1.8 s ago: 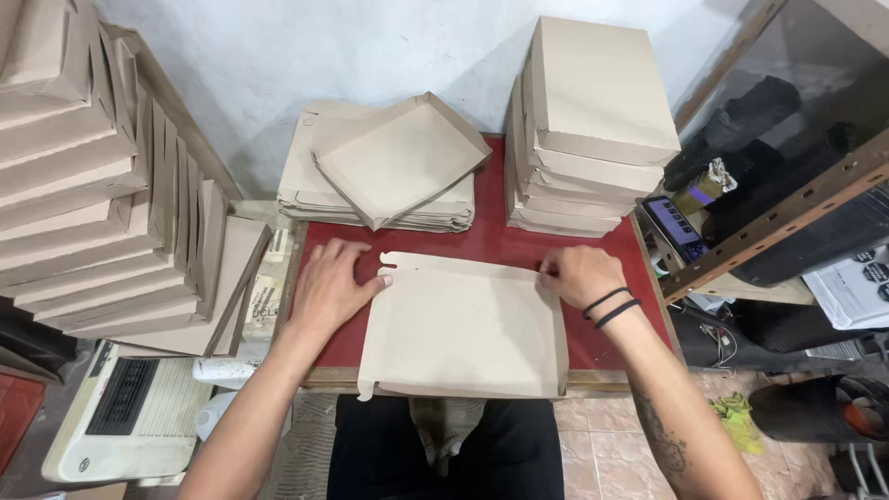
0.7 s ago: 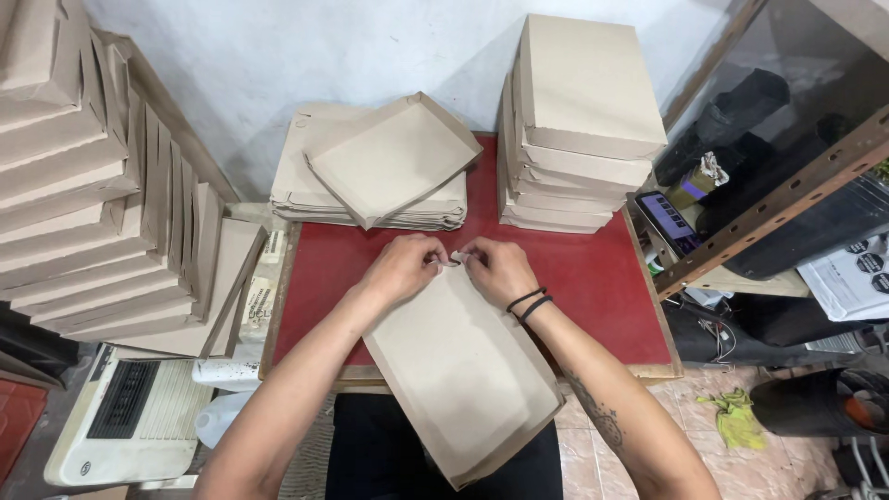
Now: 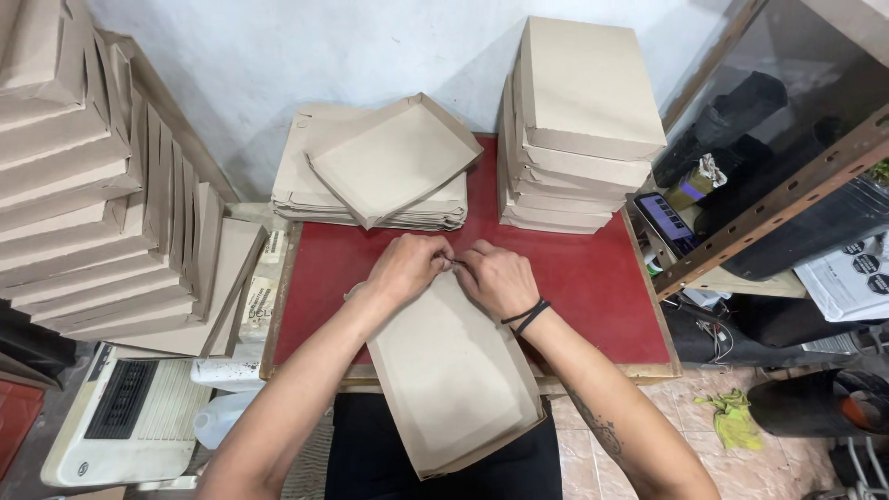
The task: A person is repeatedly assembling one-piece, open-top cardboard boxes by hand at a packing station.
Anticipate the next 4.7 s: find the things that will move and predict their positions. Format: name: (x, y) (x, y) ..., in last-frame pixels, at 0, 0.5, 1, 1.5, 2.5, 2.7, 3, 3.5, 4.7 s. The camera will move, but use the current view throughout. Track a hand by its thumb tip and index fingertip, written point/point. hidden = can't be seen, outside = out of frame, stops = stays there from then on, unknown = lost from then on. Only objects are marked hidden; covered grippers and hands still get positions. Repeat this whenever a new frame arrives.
brown cardboard box lid: (451, 369) (452, 339) (436, 358) (418, 347) (452, 305) (459, 300) (460, 298) (460, 299) (588, 258)
brown cardboard box tray: (394, 158) (394, 158) (394, 158) (394, 158) (394, 158) (392, 159) (392, 157) (376, 176) (517, 347)
left hand: (443, 263)/(448, 260) (398, 277)/(391, 259) (425, 271)/(433, 258) (444, 265)/(451, 268) (377, 233)/(370, 223) (366, 224)/(350, 197) (368, 232)/(358, 222) (342, 285)/(326, 271) (438, 397)/(446, 397)
right hand: (461, 269)/(466, 267) (511, 265)/(512, 259) (469, 265)/(463, 252) (475, 262)/(471, 257) (515, 250)/(515, 245) (526, 249)/(524, 242) (525, 242)/(523, 235) (511, 236)/(511, 223) (661, 281)/(675, 272)

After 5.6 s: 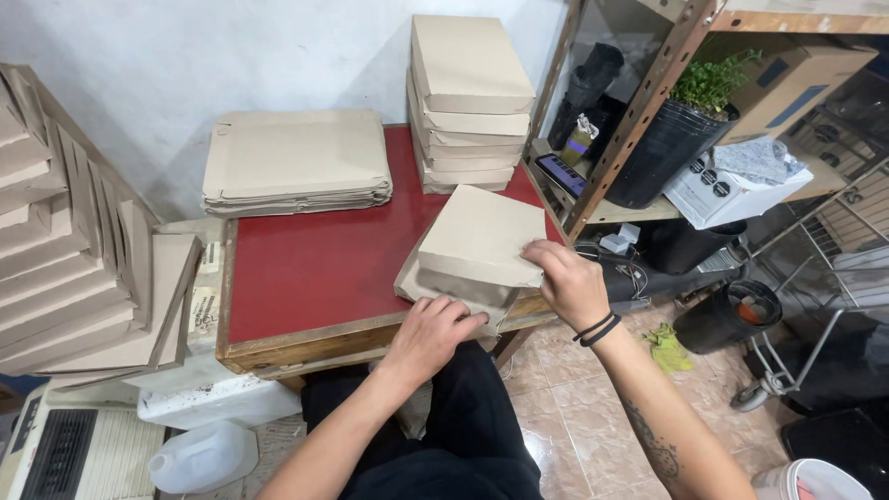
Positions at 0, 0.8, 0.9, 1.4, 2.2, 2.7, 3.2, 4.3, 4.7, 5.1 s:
brown cardboard box lid: (483, 239) (482, 253) (481, 254) (486, 255) (491, 252) (493, 248) (502, 251) (500, 253) (491, 259) (490, 262)
brown cardboard box tray: (451, 289) (457, 307) (457, 309) (453, 306) hidden hidden hidden hidden hidden hidden
left hand: (470, 321)/(479, 318) (483, 327)/(471, 319) (483, 328)/(466, 322) (481, 330)/(470, 323) (497, 338)/(478, 332) (431, 288)/(416, 273) (442, 315)/(449, 290) (454, 331)/(457, 298) (465, 286)/(461, 262) (464, 277)/(460, 248)
right hand: (547, 267)/(523, 256) (528, 314)/(504, 295) (525, 319)/(502, 297) (512, 327)/(502, 303) (504, 332)/(501, 308) (491, 337)/(500, 305) (481, 326)/(483, 290) (471, 333)/(473, 301) (500, 300)/(501, 276) (510, 261)/(514, 236)

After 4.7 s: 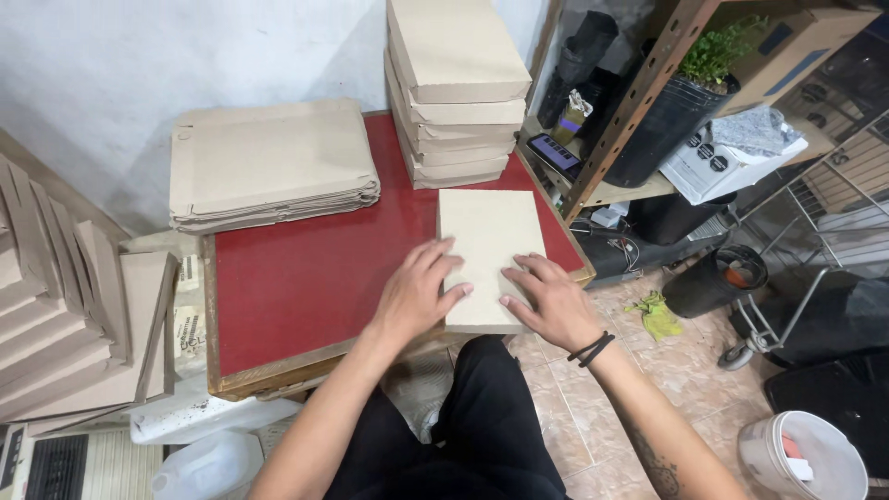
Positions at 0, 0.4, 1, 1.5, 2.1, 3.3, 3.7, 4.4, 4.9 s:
brown cardboard box lid: (493, 258) (490, 260) (483, 262) (482, 258) (493, 257) (469, 40) (457, 21) stops
left hand: (468, 289)/(462, 263) (467, 279)/(459, 246) (461, 243)/(446, 213) (453, 238)/(428, 214) (447, 314)/(437, 287) (438, 79)/(425, 54) (429, 60)/(417, 39) (453, 109)/(411, 39) (453, 101)/(408, 44)
right hand: (506, 300)/(505, 274) (512, 257)/(514, 229) (513, 231)/(512, 206) (533, 298)/(535, 271) (556, 309)/(557, 280) (537, 90)/(546, 67) (518, 74)/(527, 49) (498, 110)/(526, 58) (496, 106)/(516, 75)

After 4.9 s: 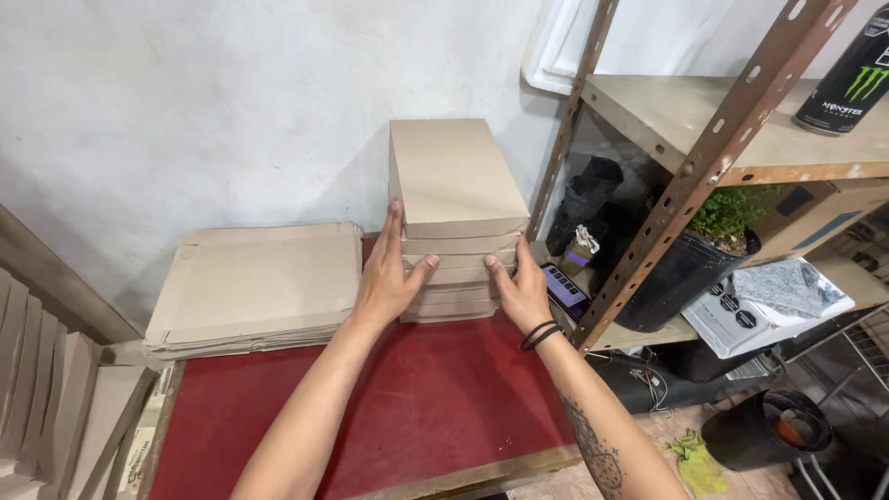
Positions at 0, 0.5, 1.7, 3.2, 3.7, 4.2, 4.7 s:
flat die-cut cardboard box blank: (256, 285) (256, 285) (261, 279) (332, 449) (343, 465) (355, 470) (360, 481)
left hand: (439, 254)/(398, 200) (419, 238)/(400, 200) (283, 326)/(298, 316) (245, 403)/(240, 377) (264, 389)/(271, 369) (282, 386)/(293, 367) (296, 386)/(302, 365)
right hand: (488, 256)/(512, 225) (487, 234)/(526, 208) (383, 374)/(379, 364) (418, 386)/(411, 372) (416, 399)/(409, 378) (391, 396)/(385, 377) (359, 394)/(352, 370)

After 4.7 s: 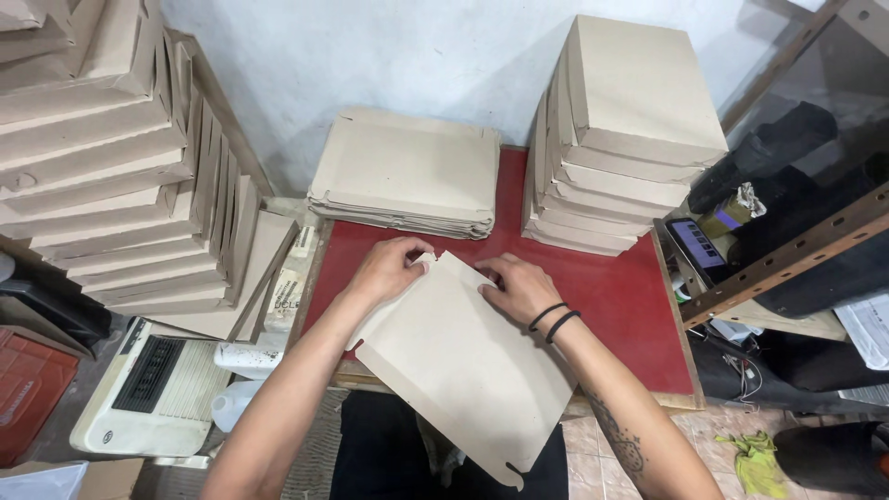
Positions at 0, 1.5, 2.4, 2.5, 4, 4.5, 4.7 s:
flat die-cut cardboard box blank: (465, 364) (466, 367) (477, 366) (477, 367) (480, 357) (492, 368) (494, 381)
small cardboard scrap: (425, 258) (426, 263) hidden hidden (692, 288) hidden hidden
left hand: (424, 268)/(431, 251) (428, 274)/(433, 253) (411, 280)/(421, 272) (412, 281)/(418, 276) (407, 297)/(405, 277) (425, 295)/(429, 283) (438, 295)/(447, 281)
right hand: (485, 288)/(479, 267) (492, 296)/(486, 275) (496, 295)/(490, 275) (498, 294)/(491, 276) (696, 300)/(701, 287) (602, 297)/(600, 284) (516, 304)/(512, 283)

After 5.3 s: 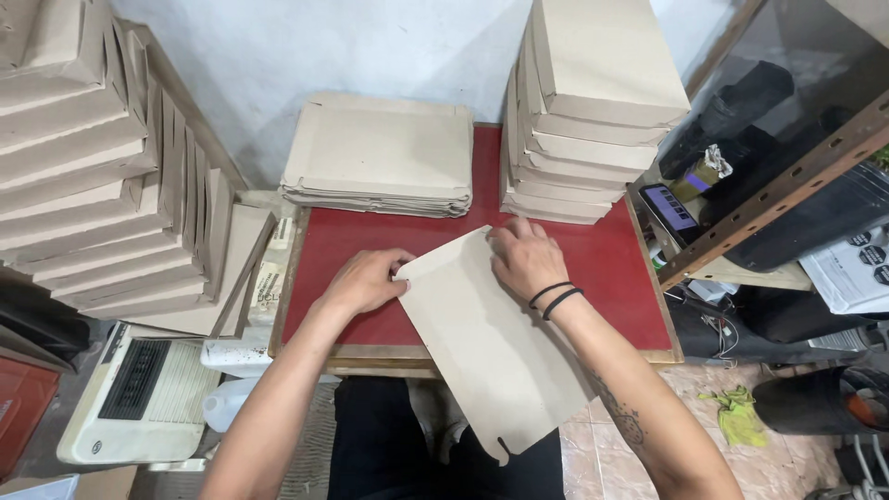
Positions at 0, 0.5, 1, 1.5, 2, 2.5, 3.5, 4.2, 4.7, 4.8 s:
flat die-cut cardboard box blank: (495, 342) (468, 357) (442, 335) (441, 338) (451, 306) (455, 319) (457, 360) stops
left hand: (402, 287)/(411, 261) (439, 267)/(438, 245) (454, 251)/(474, 240) (458, 251)/(479, 242) (427, 245)/(434, 219) (396, 269)/(391, 249) (440, 261)/(447, 244) (443, 259)/(455, 250) stops
right hand: (497, 261)/(494, 237) (485, 247)/(482, 233) (501, 242)/(497, 233) (496, 251)/(491, 245) (513, 245)/(516, 241) (509, 278)/(510, 260) (480, 249)/(477, 242) stops

